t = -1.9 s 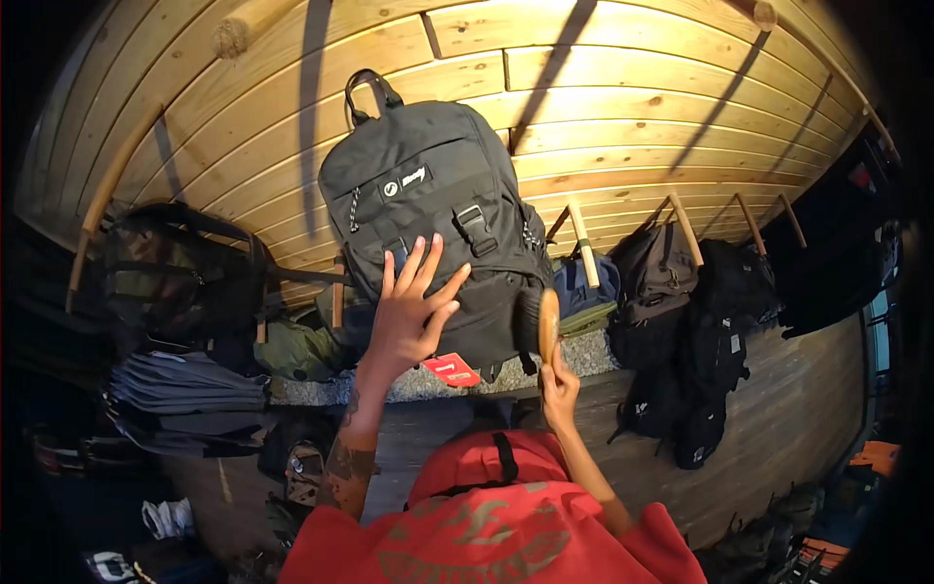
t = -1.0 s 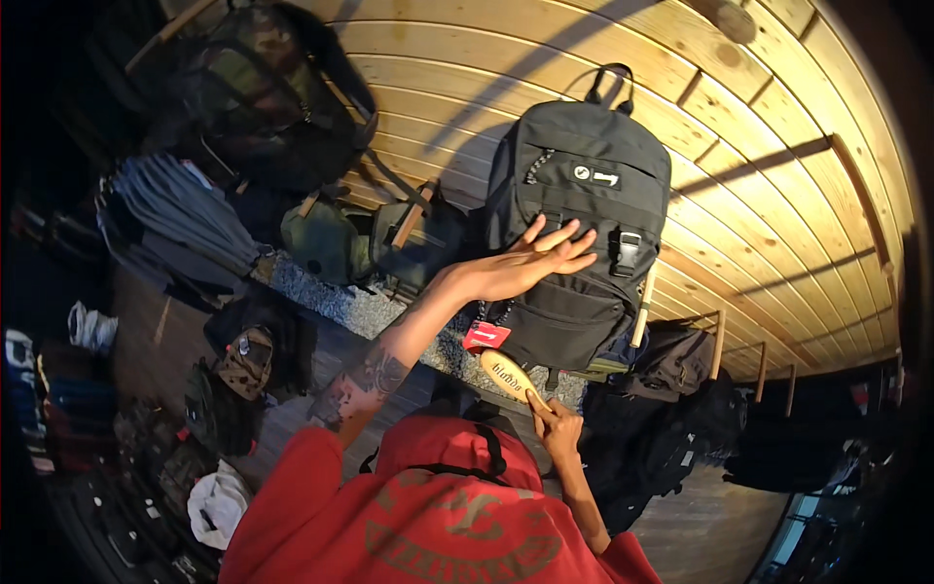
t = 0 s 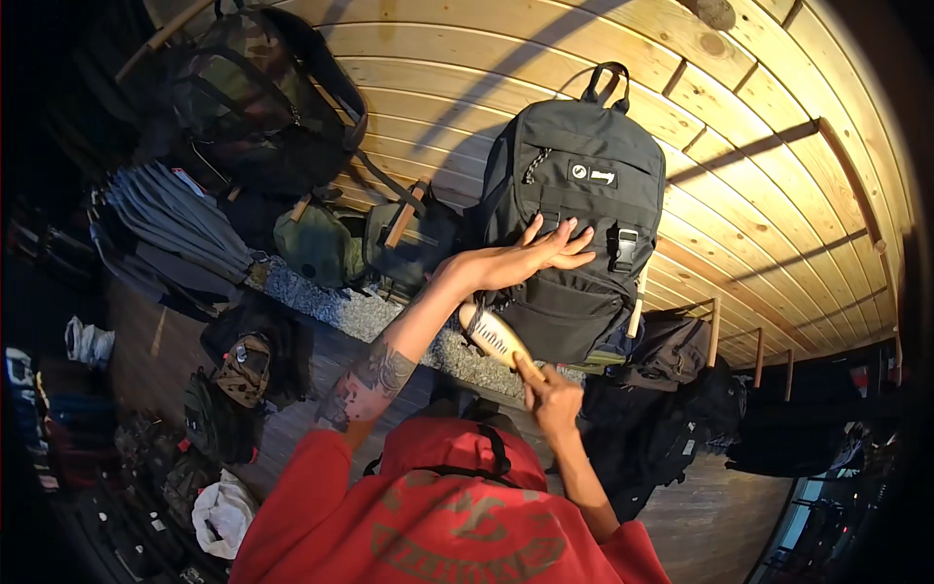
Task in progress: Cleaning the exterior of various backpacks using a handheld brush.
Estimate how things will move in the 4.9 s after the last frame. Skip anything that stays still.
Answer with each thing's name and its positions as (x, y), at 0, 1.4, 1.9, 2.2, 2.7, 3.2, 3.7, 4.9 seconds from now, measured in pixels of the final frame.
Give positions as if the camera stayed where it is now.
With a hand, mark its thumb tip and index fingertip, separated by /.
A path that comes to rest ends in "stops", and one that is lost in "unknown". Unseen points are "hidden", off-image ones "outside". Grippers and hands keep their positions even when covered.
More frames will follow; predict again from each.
wooden hand brush: (499, 342) (535, 348) (577, 335) (566, 365) (571, 374) (566, 388) (553, 388) (598, 303)
left hand: (571, 240)/(591, 255) (557, 264)/(579, 252) (552, 269)/(574, 250) (549, 280)/(575, 253) (548, 303)/(584, 255) (551, 305)/(587, 258) (551, 287)/(585, 256) (549, 246)/(574, 247)
right hand: (530, 380)/(518, 354) (571, 384)/(559, 360) (591, 369)/(595, 352) (565, 388)/(576, 369) (562, 398)/(576, 375) (556, 409)/(571, 389) (548, 409)/(559, 390) (572, 348)/(583, 329)

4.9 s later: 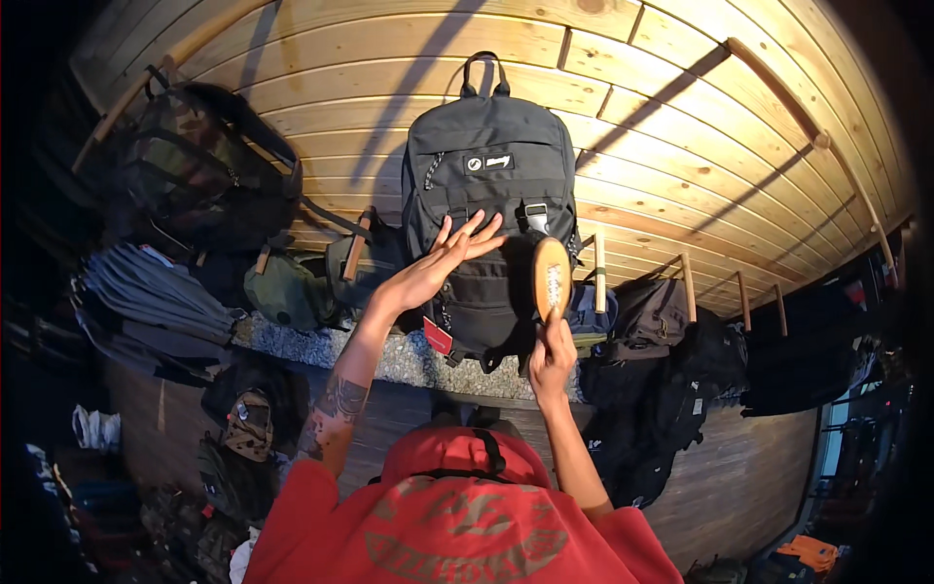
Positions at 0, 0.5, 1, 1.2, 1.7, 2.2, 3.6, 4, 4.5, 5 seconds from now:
wooden hand brush: (552, 288) (518, 333) (549, 339) (533, 344) (509, 341) (483, 337) (452, 345) (446, 391) (515, 403) (571, 275)
left hand: (473, 242)/(508, 238) (483, 255)/(511, 240) (494, 259)/(520, 240) (503, 266)/(524, 242) (487, 258)/(515, 241) (486, 240)/(521, 241) (454, 217)/(517, 243) (463, 225)/(516, 242) (498, 307)/(504, 244) (546, 323)/(519, 302)
right hand: (537, 337)/(541, 316) (534, 352)/(552, 322) (539, 353)/(535, 371) (536, 358)/(530, 377) (508, 352)/(504, 365) (483, 350)/(486, 366) (463, 364)/(475, 379) (457, 401)/(481, 404) (518, 414)/(535, 417) (573, 315)/(581, 290)

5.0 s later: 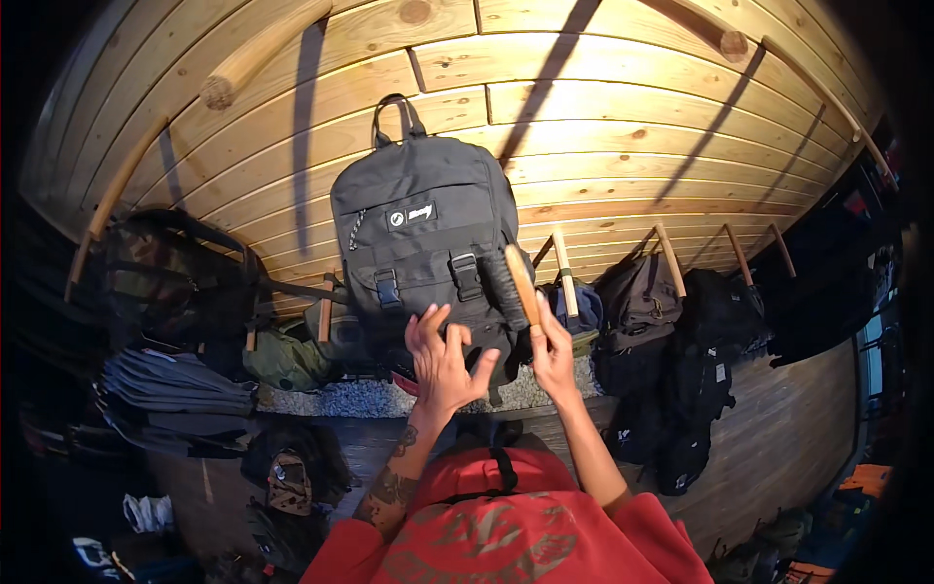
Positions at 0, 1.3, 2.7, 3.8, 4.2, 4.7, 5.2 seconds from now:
black backpack with white logo: (429, 260) (385, 329) (450, 346) stops
wooden hand brush: (520, 292) (504, 320) (554, 364) (401, 366) (403, 387) (394, 337) (442, 290)
left hand: (498, 351)/(465, 337) (381, 405)/(382, 401) (413, 406)/(393, 406) (403, 413)/(407, 402) (406, 418)/(402, 402) (407, 422)/(399, 405) (410, 427)/(400, 410)
right hand: (531, 332)/(535, 303) (474, 359)/(483, 342) (545, 399)/(541, 398) (395, 341)/(403, 330) (398, 346)/(404, 341) (390, 316)/(393, 311) (440, 295)/(448, 290)

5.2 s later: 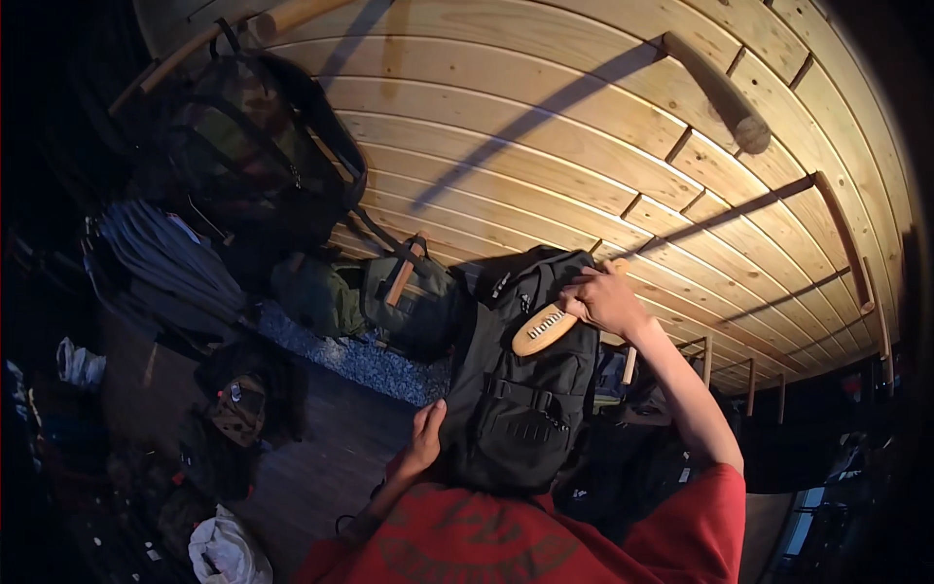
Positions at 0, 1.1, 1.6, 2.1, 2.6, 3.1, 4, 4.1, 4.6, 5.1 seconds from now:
wooden hand brush: (555, 321) (596, 371) (593, 387) (557, 418) (502, 421) (545, 395) (567, 454) (595, 391) (591, 385) (619, 351)
left hand: (442, 426)/(443, 408) (433, 420)/(433, 402) (433, 422)/(433, 403) (436, 406)/(437, 413) (440, 420)/(441, 405) (436, 419)/(437, 403) (436, 414)/(433, 413) (435, 417)/(434, 413) (440, 402)/(436, 417) (534, 411)/(537, 383)
right hand: (555, 326)/(556, 323) (592, 387)/(606, 381) (600, 381)/(609, 378) (576, 390)/(586, 384) (509, 394)/(517, 384) (556, 389)/(561, 387) (587, 422)/(598, 419) (605, 393)/(613, 396) (619, 370)/(619, 376) (596, 383)/(597, 377)

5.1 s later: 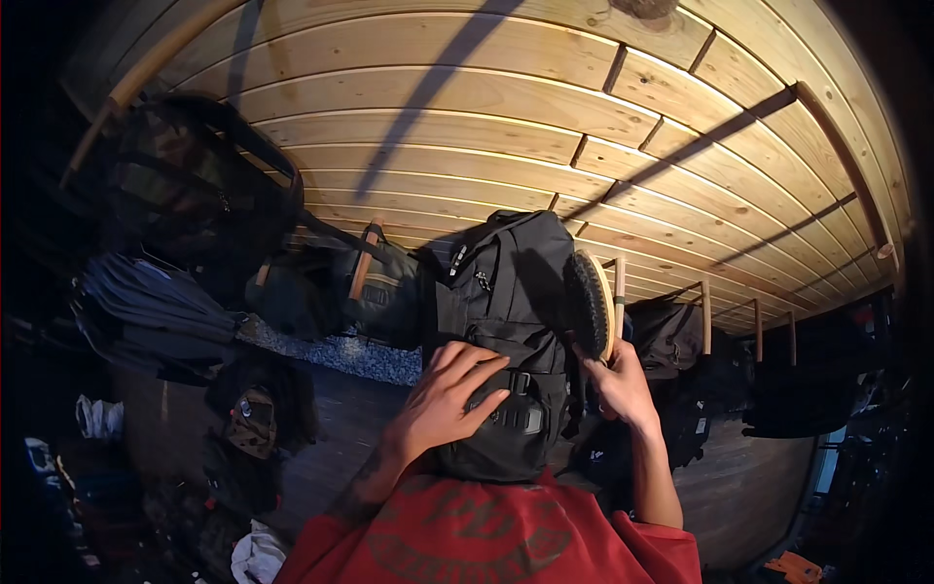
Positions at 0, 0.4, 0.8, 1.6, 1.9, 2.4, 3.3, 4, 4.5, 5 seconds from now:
wooden hand brush: (595, 314) (580, 303) (492, 322) (485, 325) (471, 341) (471, 325) (494, 328) (520, 317) (580, 322) (575, 293)
left hand: (501, 395)/(501, 364) (507, 418)/(507, 387) (509, 416)/(506, 387) (514, 424)/(505, 389) (516, 425)/(505, 387) (521, 439)/(519, 395) (519, 429)/(517, 389) (506, 380)/(509, 360) (496, 372)/(481, 364) (512, 402)/(501, 373)
right hand: (572, 353)/(575, 345) (558, 367)/(560, 358) (526, 367)/(521, 333) (523, 378)/(525, 350) (517, 373)/(519, 354) (508, 368)/(512, 349) (540, 374)/(532, 352) (537, 370)/(548, 345) (570, 380)/(578, 365) (543, 343)/(536, 335)

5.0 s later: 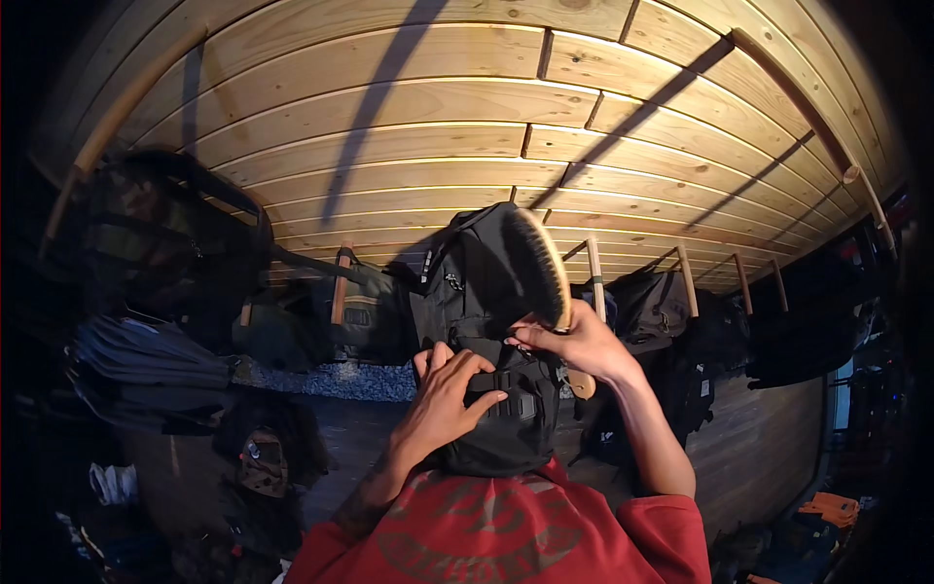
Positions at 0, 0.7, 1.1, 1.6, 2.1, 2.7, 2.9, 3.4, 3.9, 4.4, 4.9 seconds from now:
wooden hand brush: (546, 280) (490, 300) (537, 353) (548, 268) (546, 288) (530, 311) (500, 332) (503, 317) (512, 236) (587, 329) (571, 300)
left hand: (503, 397)/(488, 371) (501, 390)/(496, 368) (494, 389)/(485, 356) (480, 343)/(478, 326) (477, 336)/(469, 334) (453, 339)/(423, 322) (441, 339)/(420, 332) (441, 343)/(422, 338) (441, 340)/(423, 337) (438, 341)/(422, 339) (493, 341)/(487, 329)
right hand: (522, 335)/(515, 328) (518, 343)/(511, 344) (569, 364)/(548, 334) (538, 318)/(555, 309) (550, 330)/(550, 316) (555, 329)/(538, 305) (529, 339)/(533, 327) (528, 327)/(522, 319) (531, 265)/(527, 263) (614, 329)/(602, 323) (581, 331)/(577, 311)

